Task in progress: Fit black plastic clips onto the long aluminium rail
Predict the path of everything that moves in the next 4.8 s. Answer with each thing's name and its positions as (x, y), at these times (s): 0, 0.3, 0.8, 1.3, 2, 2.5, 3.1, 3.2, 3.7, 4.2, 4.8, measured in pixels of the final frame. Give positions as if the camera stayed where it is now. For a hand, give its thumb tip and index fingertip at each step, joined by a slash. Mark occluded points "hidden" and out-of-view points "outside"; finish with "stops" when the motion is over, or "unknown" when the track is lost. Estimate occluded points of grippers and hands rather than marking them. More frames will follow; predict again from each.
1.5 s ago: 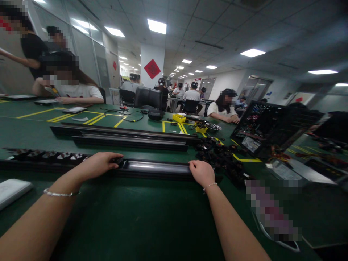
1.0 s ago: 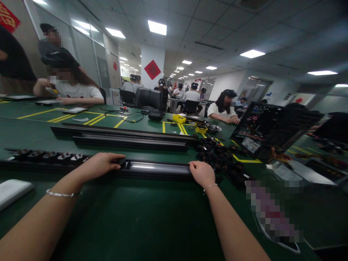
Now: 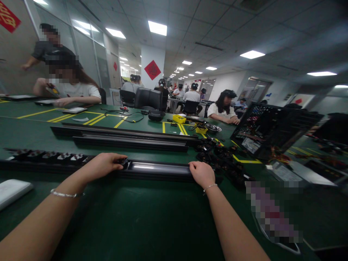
black plastic clip: (126, 164) (128, 164) (131, 165) (135, 165) (139, 166) (140, 166) (143, 165) stops
left hand: (123, 166)/(126, 157) (125, 166)/(129, 157) (129, 165)/(131, 157) (131, 165)/(134, 158) (136, 166)/(139, 158) (136, 166)/(139, 159) (139, 167)/(142, 159) (139, 167)/(142, 159) (143, 167)/(145, 159) (143, 170)/(143, 156) (147, 175)/(145, 159)

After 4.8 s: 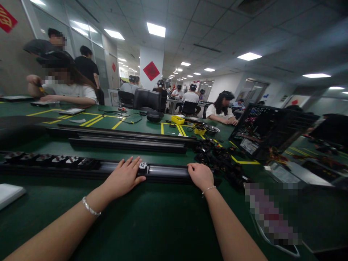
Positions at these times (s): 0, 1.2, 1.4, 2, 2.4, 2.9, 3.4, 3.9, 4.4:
black plastic clip: (143, 167) (147, 168) (148, 168) (149, 168) (150, 169) (152, 168) (155, 169) (160, 170) (164, 170)
left hand: (145, 177)/(143, 161) (144, 179)/(146, 169) (144, 180)/(147, 171) (143, 181)/(148, 169) (143, 181)/(148, 168) (142, 181)/(150, 165) stops
right hand: (190, 166)/(187, 167) (191, 166)/(187, 168) (190, 166)/(187, 167) (154, 184)/(149, 174) (156, 181)/(152, 174) (159, 180)/(154, 175) (162, 180)/(158, 175) (166, 180)/(163, 176) (170, 179)/(168, 176)

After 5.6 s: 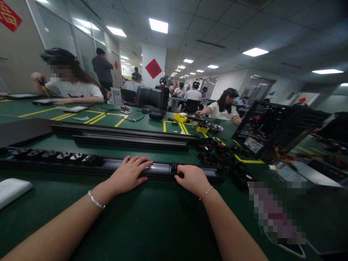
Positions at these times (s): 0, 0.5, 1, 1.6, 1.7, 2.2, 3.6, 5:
black plastic clip: (175, 168) (179, 168) (178, 167) (179, 168) (179, 168) (185, 167) (188, 166) (197, 168)
right hand: (177, 176)/(179, 175) (180, 170)/(183, 176) (173, 167)/(172, 166) (175, 167)/(174, 167) (176, 167)/(174, 167) (182, 167)/(181, 168) (186, 167)/(190, 166) (192, 168)/(196, 167)

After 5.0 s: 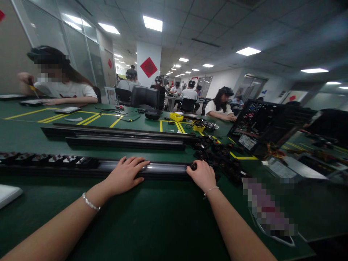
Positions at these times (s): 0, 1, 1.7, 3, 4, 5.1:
black plastic clip: (194, 166) (202, 166) (208, 165) (226, 160) hidden hidden
black plastic clip: (86, 162) (86, 162) (86, 162) (86, 162) (89, 162) (96, 163)
right hand: (189, 167)/(193, 165) (198, 167)/(203, 163) (203, 167)/(210, 163) (225, 162)/(226, 155) (194, 163)/(190, 162) (194, 163)/(190, 164)

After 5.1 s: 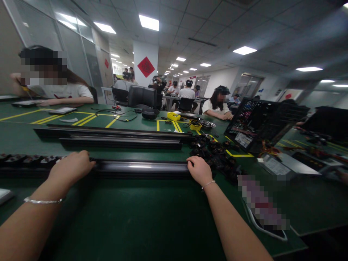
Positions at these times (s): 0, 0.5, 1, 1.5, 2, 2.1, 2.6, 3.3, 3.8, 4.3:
black plastic clip: (90, 163) (96, 163) (100, 162) (106, 163) (112, 163) (113, 163) (117, 164) (119, 165) (121, 165) (126, 165)
left hand: (95, 161)/(86, 161) (101, 161)/(94, 161) (103, 161)/(96, 161) (110, 162)/(103, 159) (117, 163)/(110, 163) (118, 163)/(111, 163) (122, 168)/(116, 158) (115, 166)/(119, 156) (116, 165)/(121, 156) (120, 166)/(125, 157)

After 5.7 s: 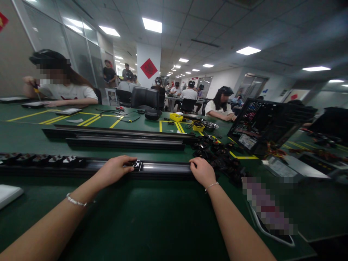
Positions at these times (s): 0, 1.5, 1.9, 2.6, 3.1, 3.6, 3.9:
black plastic clip: (138, 165) (140, 165) (143, 165) (150, 166) (152, 166) (154, 166) (157, 166)
left hand: (133, 167)/(136, 159) (137, 168)/(140, 160) (140, 168)/(142, 160) (147, 169)/(148, 159) (147, 175)/(149, 162) (148, 178)/(150, 161) (148, 178)/(151, 162)
right hand: (193, 163)/(189, 163) (193, 163)/(189, 163) (193, 163)/(189, 163) (159, 177)/(153, 167) (149, 168)/(152, 159) (150, 167)/(153, 162) (155, 167)/(157, 164)

